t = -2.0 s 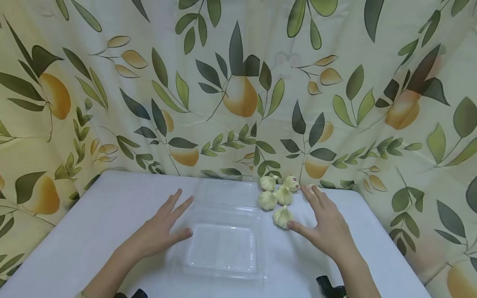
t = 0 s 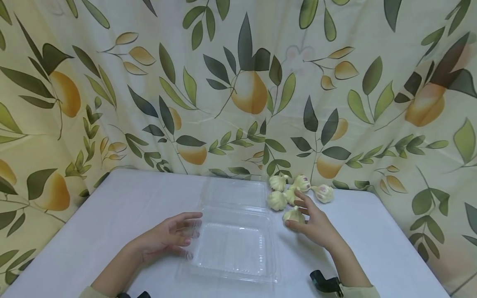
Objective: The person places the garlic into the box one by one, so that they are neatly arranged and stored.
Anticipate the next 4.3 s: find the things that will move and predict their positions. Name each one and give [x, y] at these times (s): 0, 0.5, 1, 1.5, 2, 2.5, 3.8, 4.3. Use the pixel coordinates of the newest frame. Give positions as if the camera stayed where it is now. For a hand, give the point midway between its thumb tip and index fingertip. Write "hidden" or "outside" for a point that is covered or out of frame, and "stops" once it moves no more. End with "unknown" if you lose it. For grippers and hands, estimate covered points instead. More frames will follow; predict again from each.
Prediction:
white garlic bulb: [293, 218] [293, 218] [293, 218] [288, 222] [289, 220] [286, 217] [271, 216] [259, 223]
right hand: [298, 205] [296, 210] [292, 216] [292, 220] [293, 216] [291, 213] [277, 215] [266, 223]

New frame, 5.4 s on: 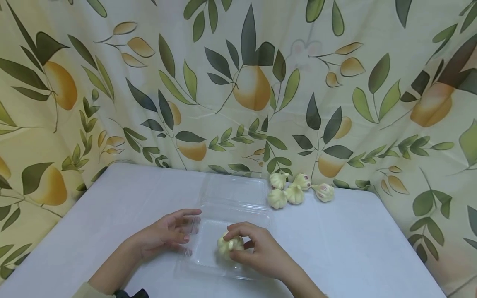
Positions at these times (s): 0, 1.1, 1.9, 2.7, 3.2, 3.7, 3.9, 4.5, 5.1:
white garlic bulb: [230, 247] [204, 254] stops
right hand: [236, 246] [208, 255] [211, 245] [248, 209] [262, 199] [274, 193] [277, 192] [288, 189] [295, 190]

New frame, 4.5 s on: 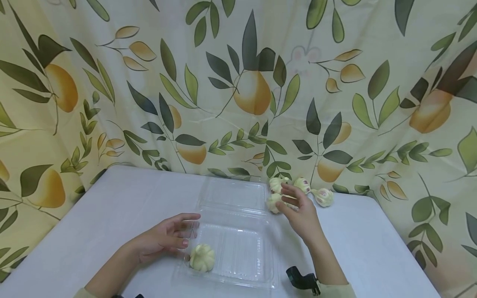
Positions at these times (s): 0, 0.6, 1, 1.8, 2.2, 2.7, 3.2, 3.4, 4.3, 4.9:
white garlic bulb: [275, 203] [275, 203] [275, 203] [278, 208] [277, 214] [280, 211] [284, 207] [283, 206] [279, 204] [275, 203]
right hand: [287, 193] [294, 194] [291, 199] [285, 205] [283, 210] [287, 206] [291, 202] [291, 201] [286, 200] [282, 200]

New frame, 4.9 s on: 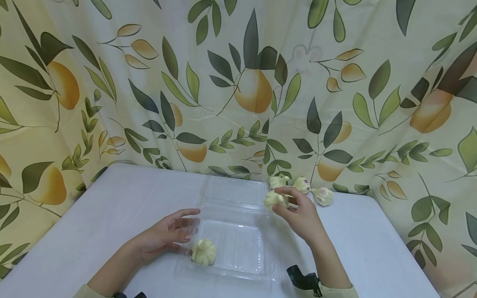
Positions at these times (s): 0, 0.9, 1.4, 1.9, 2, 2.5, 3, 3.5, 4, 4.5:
white garlic bulb: [275, 201] [256, 201] [244, 204] [231, 209] [228, 210] [220, 215] [208, 228] stops
right hand: [282, 199] [263, 197] [248, 201] [234, 205] [232, 206] [225, 212] [219, 223] [218, 219] [238, 202] [269, 195]

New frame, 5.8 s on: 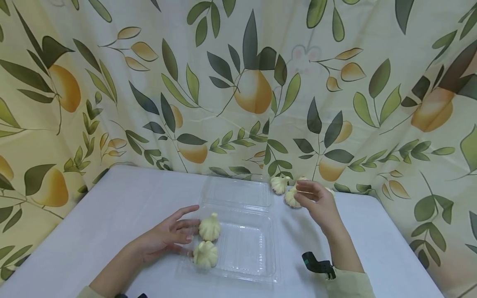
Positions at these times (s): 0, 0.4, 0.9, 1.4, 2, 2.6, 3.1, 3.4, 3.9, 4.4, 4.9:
white garlic bulb: [293, 198] [293, 198] [293, 198] [292, 200] [286, 210] [286, 210] [284, 206] [283, 203] [280, 204] [273, 206] [265, 212]
right hand: [304, 188] [309, 188] [309, 191] [302, 198] [294, 205] [293, 203] [292, 201] [290, 200] [287, 201] [280, 202] [272, 209]

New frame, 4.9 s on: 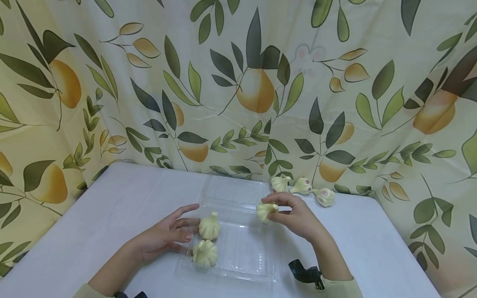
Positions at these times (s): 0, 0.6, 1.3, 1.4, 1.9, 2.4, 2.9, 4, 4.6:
white garlic bulb: [266, 212] [258, 220] [250, 230] [248, 236] [247, 241] [235, 254] [230, 258] stops
right hand: [273, 209] [266, 216] [257, 228] [255, 234] [254, 238] [241, 251] [235, 259] [242, 238] [265, 204]

